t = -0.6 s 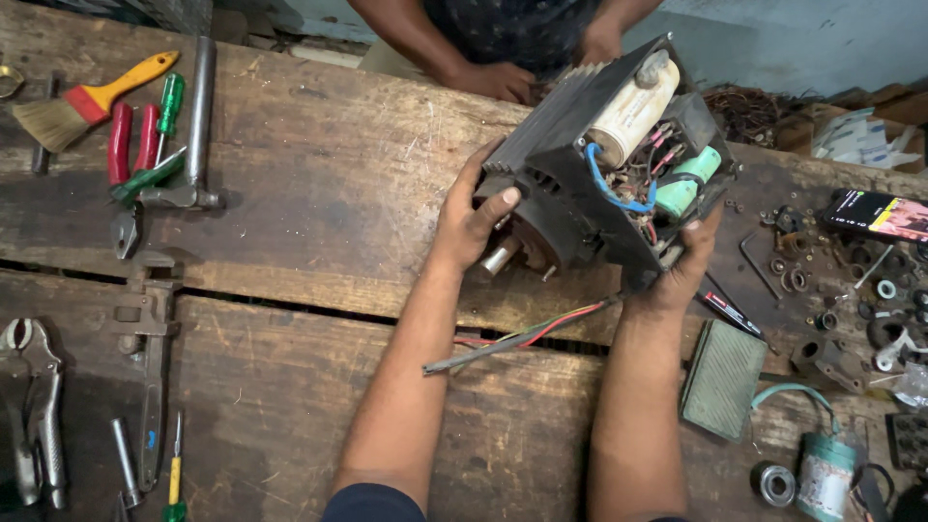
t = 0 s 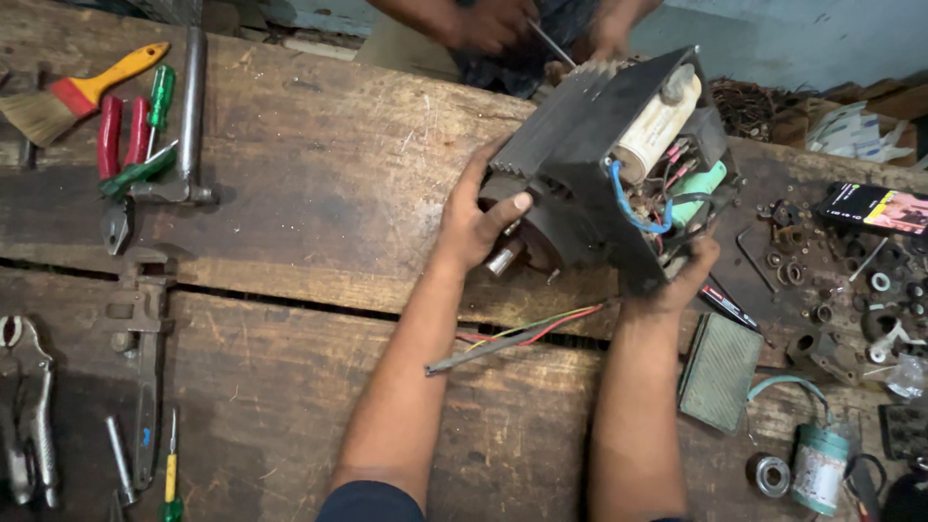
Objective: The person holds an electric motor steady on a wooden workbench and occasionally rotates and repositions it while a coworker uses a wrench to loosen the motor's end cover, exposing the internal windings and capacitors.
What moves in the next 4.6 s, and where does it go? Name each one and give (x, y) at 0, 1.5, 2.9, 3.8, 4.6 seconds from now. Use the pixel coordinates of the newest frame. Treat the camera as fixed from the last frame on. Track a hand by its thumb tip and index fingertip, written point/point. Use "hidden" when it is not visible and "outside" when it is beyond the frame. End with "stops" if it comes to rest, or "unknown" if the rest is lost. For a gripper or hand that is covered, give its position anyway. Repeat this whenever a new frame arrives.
dark gray electric motor: (603, 177) (598, 159) (599, 161) (593, 155) (593, 156)
left hand: (525, 202)/(506, 138) (511, 190)/(496, 137) (515, 191)/(500, 135) (503, 187)/(493, 136) (497, 176)/(493, 136)
right hand: (704, 229)/(689, 184) (697, 214)/(702, 169) (703, 221)/(690, 182) (699, 209)/(692, 173) (699, 211)/(682, 175)

